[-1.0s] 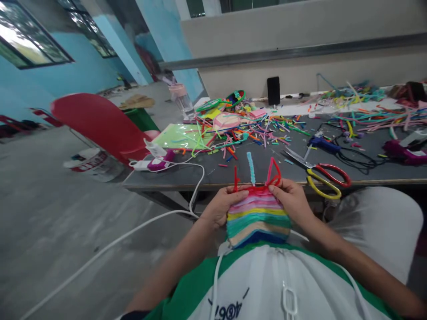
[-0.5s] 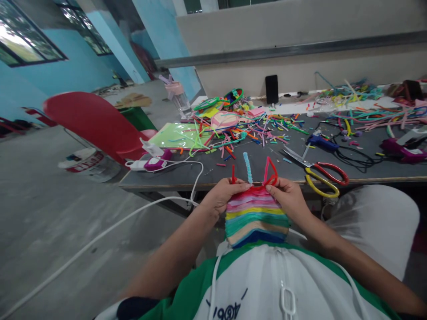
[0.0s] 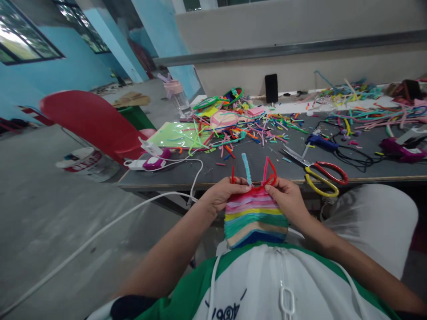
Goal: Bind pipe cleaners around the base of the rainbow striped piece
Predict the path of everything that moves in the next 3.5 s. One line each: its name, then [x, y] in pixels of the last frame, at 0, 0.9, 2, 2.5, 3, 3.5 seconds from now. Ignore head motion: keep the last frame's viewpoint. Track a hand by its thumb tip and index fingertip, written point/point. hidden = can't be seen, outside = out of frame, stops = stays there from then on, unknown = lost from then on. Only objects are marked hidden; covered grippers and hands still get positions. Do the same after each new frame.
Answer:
left hand: [252, 190]/[250, 186] [257, 191]/[255, 190] [257, 192]/[257, 189] [259, 193]/[257, 190] [259, 192]/[255, 192] [250, 187]/[255, 187]

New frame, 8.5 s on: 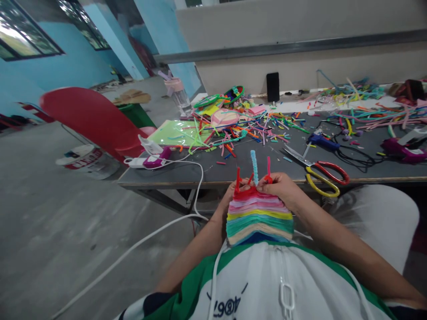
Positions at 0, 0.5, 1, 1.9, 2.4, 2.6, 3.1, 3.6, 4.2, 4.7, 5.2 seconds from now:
rainbow striped pipe cleaner piece: [260, 215] [264, 216] [268, 217] [270, 220] [268, 219] stops
left hand: [251, 187]/[249, 185] [247, 192]/[252, 184] [255, 192]/[258, 187] [257, 192]/[253, 197] [231, 190]/[233, 182] [250, 200]/[257, 192] [218, 183]/[218, 177] [257, 187]/[257, 187] [252, 188]/[252, 190] [254, 188]/[252, 190] [255, 189]/[255, 190]
right hand: [258, 188]/[259, 187] [260, 187]/[260, 188] [263, 188]/[262, 190] [264, 191]/[264, 195] [266, 192]/[269, 193] [263, 193]/[266, 193] [267, 190]/[270, 190] [263, 188]/[265, 187] [270, 185]/[267, 183] [272, 195]/[266, 187] [265, 193]/[265, 187]

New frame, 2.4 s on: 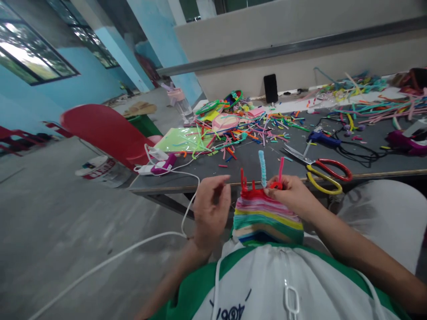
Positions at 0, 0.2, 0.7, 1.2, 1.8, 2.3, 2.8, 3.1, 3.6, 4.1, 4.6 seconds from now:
left hand: [230, 191]/[231, 183] [249, 200]/[255, 192] [217, 185]/[217, 179] [255, 188]/[256, 187] [252, 189]/[252, 191] [253, 188]/[252, 191] [254, 190]/[255, 190] [254, 195]/[255, 187] [252, 192]/[251, 188] [252, 193]/[249, 189] [246, 191]/[247, 184]
right hand: [264, 192]/[267, 193] [261, 192]/[265, 193] [266, 189]/[269, 189] [262, 188]/[264, 187] [268, 184]/[266, 183] [270, 194]/[265, 187] [263, 192]/[264, 187] [260, 188]/[267, 189] [259, 191]/[263, 191] [259, 194]/[256, 191] [260, 194]/[253, 191]

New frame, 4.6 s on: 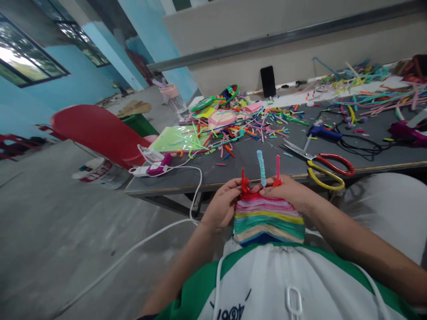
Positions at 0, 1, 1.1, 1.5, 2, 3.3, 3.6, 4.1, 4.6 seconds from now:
rainbow striped pipe cleaner piece: [268, 219] [269, 210] [269, 208] [268, 180] [248, 184] [256, 208] stops
left hand: [244, 191]/[246, 183] [251, 190]/[251, 179] [252, 187]/[251, 178] [256, 155]/[258, 144] unknown
right hand: [259, 194]/[252, 190] [267, 180]/[260, 176] [272, 176]/[261, 175] [273, 152]/[262, 148] [263, 157]/[266, 160] [261, 187]/[255, 183] [264, 187]/[260, 180] [266, 185]/[264, 181] [268, 177]/[261, 174]

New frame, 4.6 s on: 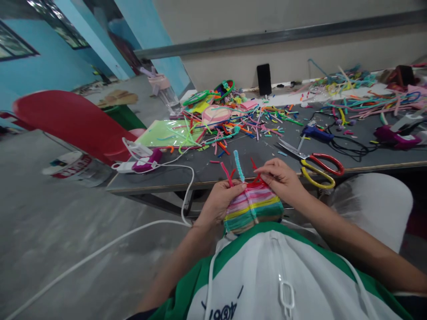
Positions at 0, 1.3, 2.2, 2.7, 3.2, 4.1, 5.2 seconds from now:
rainbow striped pipe cleaner piece: [252, 205] [252, 206] [243, 196] [260, 189] [226, 185] [255, 210] [257, 215]
left hand: [246, 187]/[245, 189] [246, 188]/[244, 187] [242, 179]/[244, 168] [230, 171]/[233, 159] [218, 152]/[222, 146] [225, 159]/[242, 166] [240, 181]/[239, 186]
right hand: [264, 175]/[257, 172] [264, 181]/[262, 180] [241, 197]/[238, 164] [276, 167]/[271, 158] [237, 152]/[232, 153] [256, 179]/[256, 180] [258, 185]/[258, 189]

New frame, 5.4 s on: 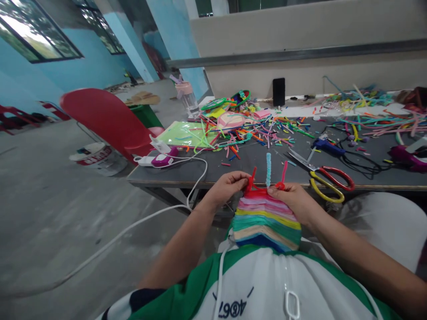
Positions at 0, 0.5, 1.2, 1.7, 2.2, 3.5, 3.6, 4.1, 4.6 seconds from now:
left hand: [249, 182]/[252, 181] [255, 191]/[258, 185] [257, 195]/[259, 191] [258, 192]/[259, 192] [246, 191]/[253, 192] [257, 186]/[255, 186] [256, 186]/[254, 186] [262, 182]/[265, 186] [263, 185]/[262, 187]
right hand: [270, 189]/[269, 194] [272, 191]/[270, 195] [271, 194]/[269, 195] [270, 193]/[269, 196] [269, 193]/[266, 196] [284, 190]/[277, 189] [292, 186]/[281, 184] [276, 190]/[276, 189] [276, 193]/[277, 190]

